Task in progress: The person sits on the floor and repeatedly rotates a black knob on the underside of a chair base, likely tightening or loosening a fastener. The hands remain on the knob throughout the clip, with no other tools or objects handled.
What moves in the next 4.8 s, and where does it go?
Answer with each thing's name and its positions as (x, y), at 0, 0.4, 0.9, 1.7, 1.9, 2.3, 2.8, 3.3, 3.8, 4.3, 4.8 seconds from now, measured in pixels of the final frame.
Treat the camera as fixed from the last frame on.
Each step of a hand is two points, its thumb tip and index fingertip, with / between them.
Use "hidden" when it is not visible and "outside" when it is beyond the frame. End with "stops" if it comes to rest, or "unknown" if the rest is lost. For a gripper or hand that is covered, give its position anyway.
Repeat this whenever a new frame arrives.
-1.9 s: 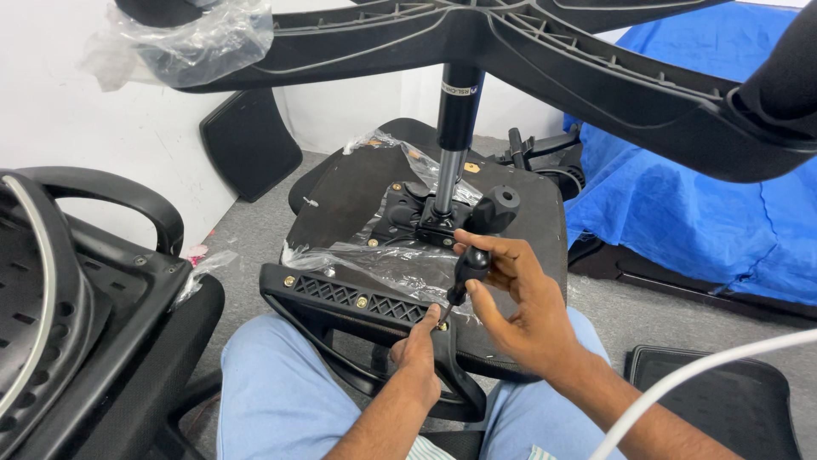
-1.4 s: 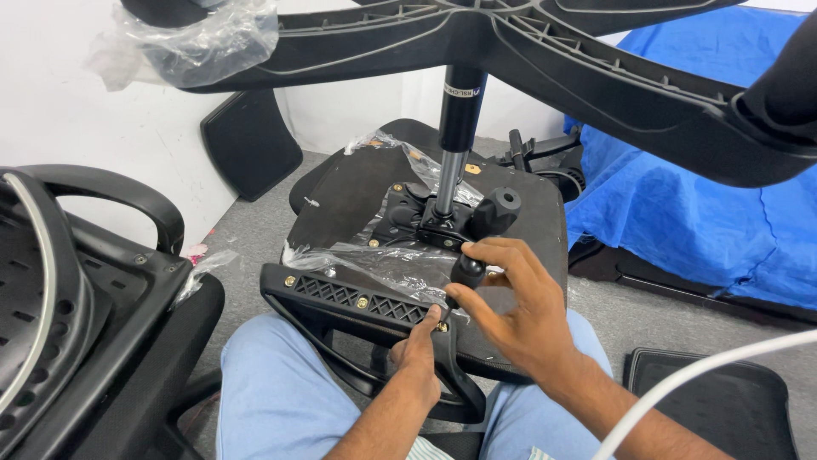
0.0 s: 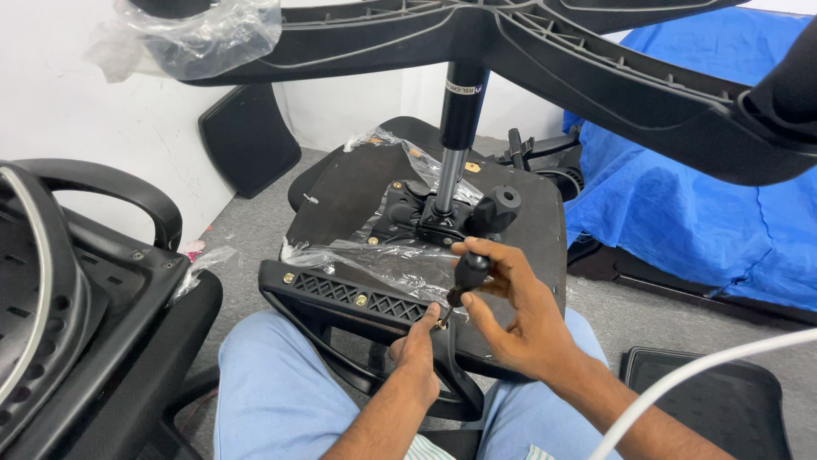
black-handled screwdriver: (467, 277) (464, 274) (460, 274) (464, 270) (469, 271) (462, 268) (461, 274) (459, 269) (450, 273) (463, 271) (458, 274)
right hand: (463, 301)/(471, 243) (453, 291)/(477, 245) (460, 294)/(461, 240) (461, 291)/(469, 238) (456, 291)/(480, 238) (460, 287)/(462, 233) (443, 290)/(470, 238) (452, 284)/(460, 248) (446, 289)/(446, 251) (466, 291)/(466, 245) (455, 295)/(468, 240)

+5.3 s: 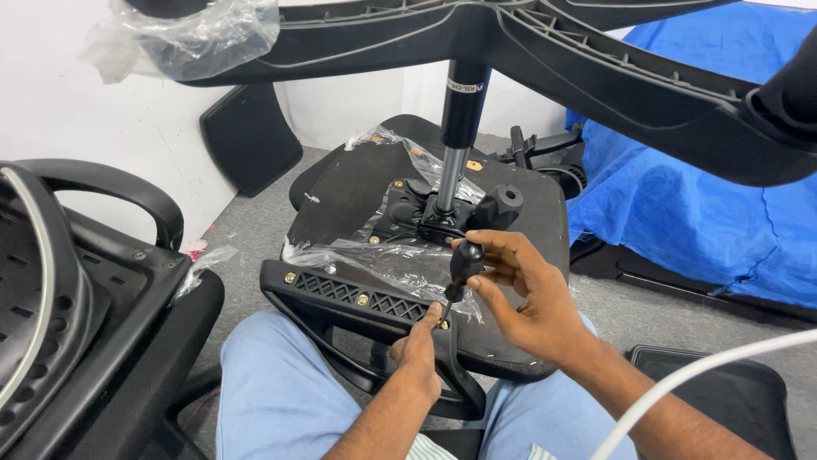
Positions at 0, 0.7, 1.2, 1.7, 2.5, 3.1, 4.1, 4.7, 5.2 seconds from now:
right hand: (472, 283)/(472, 235) (464, 284)/(464, 241) (463, 292)/(472, 242) (460, 298)/(460, 248) (454, 293)/(478, 246) (453, 293)/(457, 249) (452, 300)/(459, 259) (447, 296)/(464, 255) (454, 295)/(468, 256)

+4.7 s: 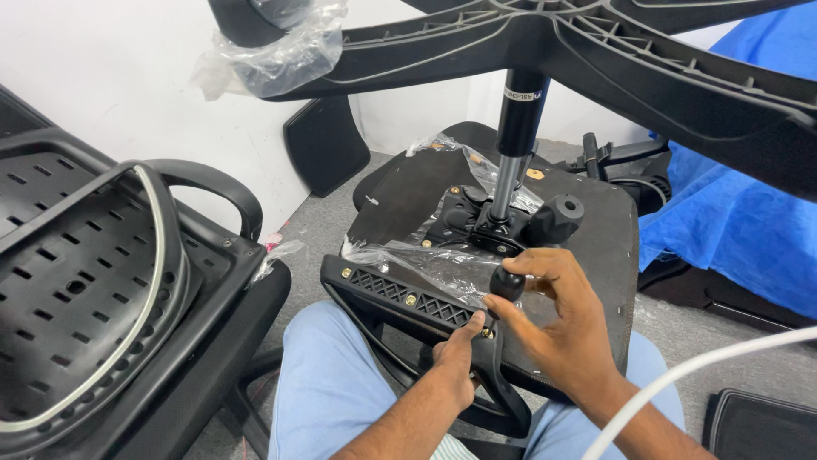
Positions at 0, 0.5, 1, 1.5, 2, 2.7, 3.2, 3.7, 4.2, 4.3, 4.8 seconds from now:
black-handled screwdriver: (504, 287) (506, 285) (515, 278) (520, 275) (520, 276) (513, 276) (515, 275) (508, 283) stops
right hand: (492, 303)/(511, 264) (499, 304)/(515, 265) (515, 293)/(534, 257) (515, 292)/(528, 247) (514, 296)/(527, 248) (514, 293)/(518, 244) (507, 290)/(522, 247) (508, 306)/(519, 254) (502, 310)/(509, 255) (504, 308)/(512, 255) (503, 306)/(505, 254)

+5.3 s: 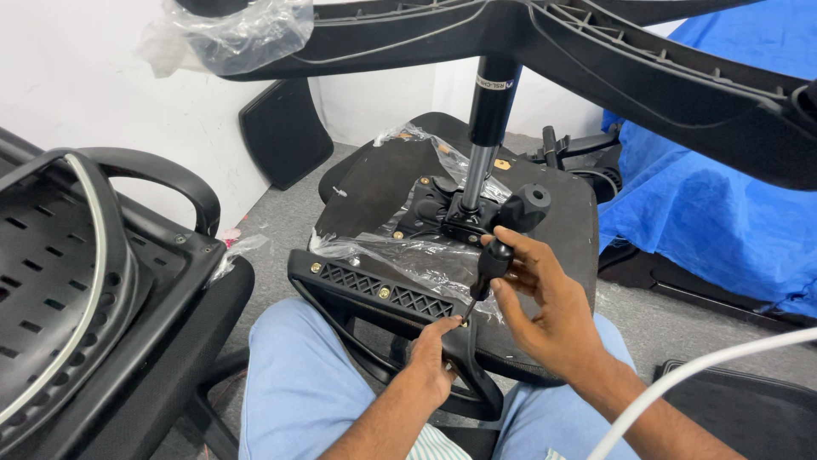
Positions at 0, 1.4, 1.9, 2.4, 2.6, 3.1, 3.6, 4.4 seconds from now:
right hand: (495, 285)/(502, 233) (486, 284)/(500, 235) (478, 288)/(492, 240) (483, 294)/(492, 241) (474, 296)/(490, 246) (476, 291)/(475, 233) (472, 289)/(501, 238) (479, 287)/(503, 238)

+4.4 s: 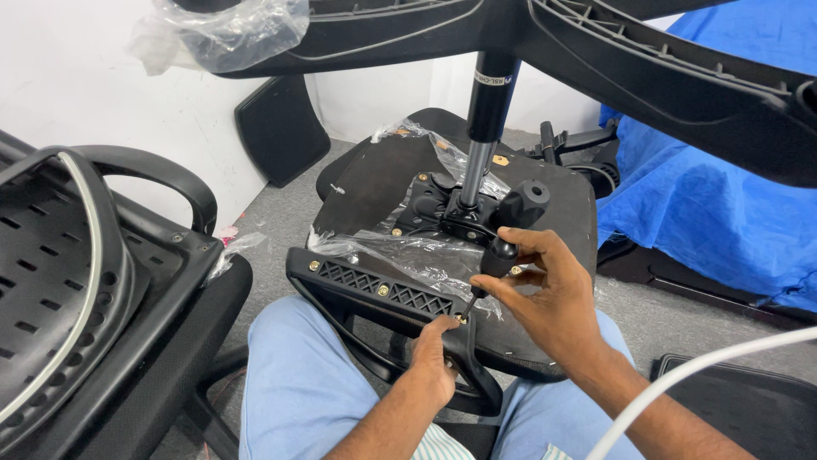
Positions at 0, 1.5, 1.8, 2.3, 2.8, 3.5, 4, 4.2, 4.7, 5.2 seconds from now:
right hand: (480, 285)/(503, 235) (496, 279)/(504, 223) (489, 283)/(504, 229) (483, 285)/(482, 230) (477, 281)/(487, 237) (478, 273)/(494, 230) (472, 285)/(490, 242) (468, 281)/(493, 243) (488, 285)/(486, 239) (488, 283)/(489, 238)

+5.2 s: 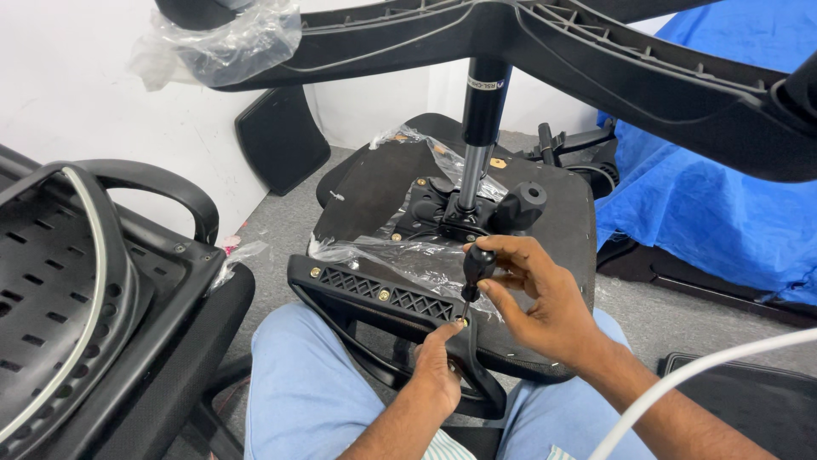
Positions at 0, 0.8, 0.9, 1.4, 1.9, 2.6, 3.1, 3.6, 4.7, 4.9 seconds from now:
black-handled screwdriver: (476, 270) (475, 272) (479, 270) (486, 272) (488, 274) (483, 277) (489, 270) (478, 269) (482, 269) (494, 270)
left hand: (461, 323)/(454, 332) (454, 327)/(453, 329) (454, 326)/(453, 329) (451, 312)/(449, 324) (452, 313)/(436, 333) stops
right hand: (484, 287)/(483, 242) (478, 291)/(475, 241) (475, 285)/(482, 240) (478, 290)/(479, 244) (475, 291)/(493, 245) (473, 296)/(474, 248) (474, 287)/(498, 240) (477, 285)/(486, 240) (481, 277)/(476, 241) (483, 280)/(501, 246)

